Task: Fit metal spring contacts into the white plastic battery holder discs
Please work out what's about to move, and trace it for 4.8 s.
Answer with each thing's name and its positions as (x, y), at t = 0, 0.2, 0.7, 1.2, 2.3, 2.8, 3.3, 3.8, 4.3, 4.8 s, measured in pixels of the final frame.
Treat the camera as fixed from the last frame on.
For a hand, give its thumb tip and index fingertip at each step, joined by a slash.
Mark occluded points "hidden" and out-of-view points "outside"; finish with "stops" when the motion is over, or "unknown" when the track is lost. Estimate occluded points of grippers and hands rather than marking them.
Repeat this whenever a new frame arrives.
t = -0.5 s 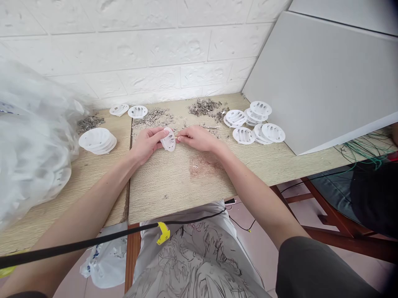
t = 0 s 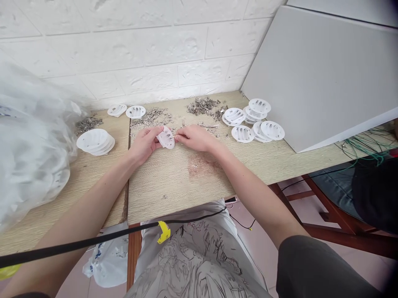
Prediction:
left hand: (165, 126)/(169, 132) (165, 126)/(168, 133) (166, 128)/(171, 135) (170, 130)/(175, 136) (163, 124)/(169, 133) (166, 124)/(170, 133) (174, 132)/(174, 130) (171, 127)/(174, 134) stops

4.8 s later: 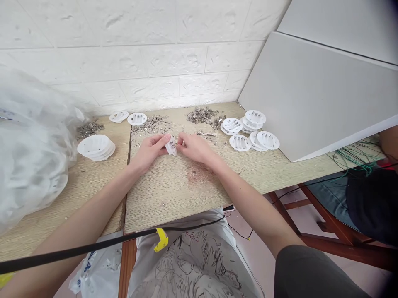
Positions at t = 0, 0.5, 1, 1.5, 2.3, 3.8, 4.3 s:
white plastic battery holder disc: (170, 145) (170, 146) (169, 142) (168, 148) (170, 153) (171, 160) (171, 163)
thin wooden stick: (177, 146) (176, 145) (178, 140) (178, 135) (176, 140) (173, 146) (172, 147)
left hand: (171, 135)/(174, 142) (173, 137)/(175, 142) (167, 132)/(171, 138) (173, 141)/(169, 139) (173, 147)/(173, 148) (174, 155)/(171, 158) (171, 157)/(167, 157)
right hand: (179, 146)/(179, 146) (178, 147)/(177, 149) (175, 142)/(176, 142) (170, 138)/(173, 139) (174, 149)/(176, 144) (176, 156)/(177, 154) (175, 155)/(182, 152)

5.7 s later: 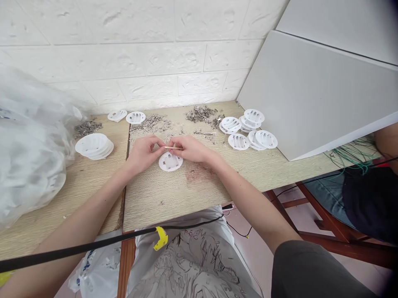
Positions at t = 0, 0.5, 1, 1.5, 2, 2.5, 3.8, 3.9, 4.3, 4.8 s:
white plastic battery holder disc: (170, 160) (169, 163) (170, 162) (169, 156) (170, 154) (171, 155) (169, 154) (169, 155) (171, 156) (168, 152)
right hand: (170, 151)/(171, 153) (167, 152)/(168, 154) (167, 152)/(170, 154) (168, 144)/(169, 147) (171, 120)/(174, 115) (156, 126)/(156, 122) (161, 118)/(156, 122) (160, 118)/(156, 123) (159, 117)/(156, 123) (164, 129)/(159, 133)

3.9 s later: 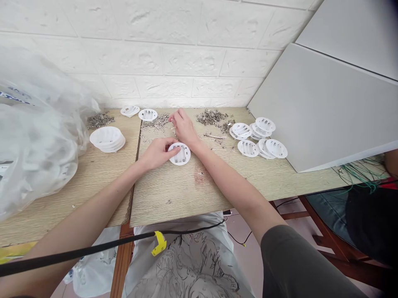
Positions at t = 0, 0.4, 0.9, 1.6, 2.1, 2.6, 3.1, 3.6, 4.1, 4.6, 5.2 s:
white plastic battery holder disc: (179, 154) (180, 155) (178, 151) (178, 156) (179, 155) (179, 154) (178, 153) (178, 154) (181, 159) (172, 143) (173, 143)
thin wooden stick: hidden hidden (183, 144) (175, 151) (173, 145) (183, 141) (182, 144) (180, 145) (182, 143) (185, 138) (181, 141)
left hand: (181, 149)/(181, 150) (182, 150)/(181, 150) (181, 145)/(180, 146) (179, 149)/(171, 153) (179, 148)/(170, 153) (181, 146)/(177, 152) (180, 145)/(178, 150) (182, 147)/(181, 149) (183, 152)/(177, 157) (173, 132)/(173, 140) (170, 129)/(169, 143)
right hand: (172, 117)/(168, 122) (173, 116)/(169, 122) (178, 128)/(172, 132) (170, 134)/(164, 137) (170, 136)/(168, 141) (172, 134)/(172, 138) (176, 136)/(169, 140) (179, 136)/(173, 140) (179, 136)/(173, 140) (172, 133)/(171, 134) (171, 134)/(171, 136)

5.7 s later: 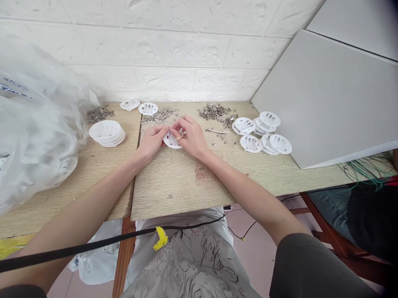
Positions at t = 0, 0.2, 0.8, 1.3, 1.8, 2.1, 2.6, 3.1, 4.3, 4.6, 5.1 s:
white plastic battery holder disc: (173, 138) (174, 140) (176, 143) (177, 143) stops
left hand: (172, 126)/(170, 138) (172, 127)/(170, 139) (174, 130)/(172, 142) (176, 131)/(175, 142) (178, 136)/(179, 143) (178, 137)/(179, 143) (178, 137)/(179, 143) (176, 137)/(177, 143) (176, 137)/(175, 146) stops
right hand: (173, 130)/(173, 132) (174, 132)/(172, 134) (176, 135)/(175, 135) (177, 135)/(174, 135) (177, 137)/(174, 136) stops

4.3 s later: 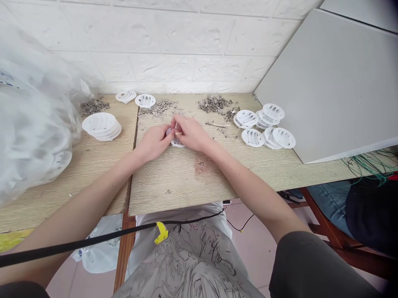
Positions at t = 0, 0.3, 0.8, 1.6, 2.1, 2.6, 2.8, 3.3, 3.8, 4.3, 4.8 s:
white plastic battery holder disc: (177, 140) (177, 140) (177, 140) (176, 139) (174, 137) (172, 136) (173, 138) (179, 146) (186, 166) (182, 152) (182, 147)
thin wooden stick: (178, 133) (178, 133) (178, 134) (179, 131) (180, 129) (188, 124) (190, 126) (191, 123) (190, 126) (190, 120) (199, 114)
left hand: (174, 131)/(174, 140) (174, 131)/(173, 140) (174, 132)/(173, 140) (173, 131)/(178, 137) (172, 129)/(175, 135) (172, 129)/(175, 132) (173, 129)/(176, 133) (180, 139)/(182, 142) (189, 155)/(191, 157) (186, 140)/(185, 143) (185, 135)/(184, 139)
right hand: (176, 131)/(171, 129) (177, 132)/(171, 129) (176, 132)/(171, 130) (175, 131)/(174, 132) (174, 129)/(170, 130) (186, 125)/(184, 125) (187, 127)/(187, 125) (191, 127)/(189, 128) (188, 128)/(186, 128) (189, 122)/(189, 126) (196, 117)/(197, 122)

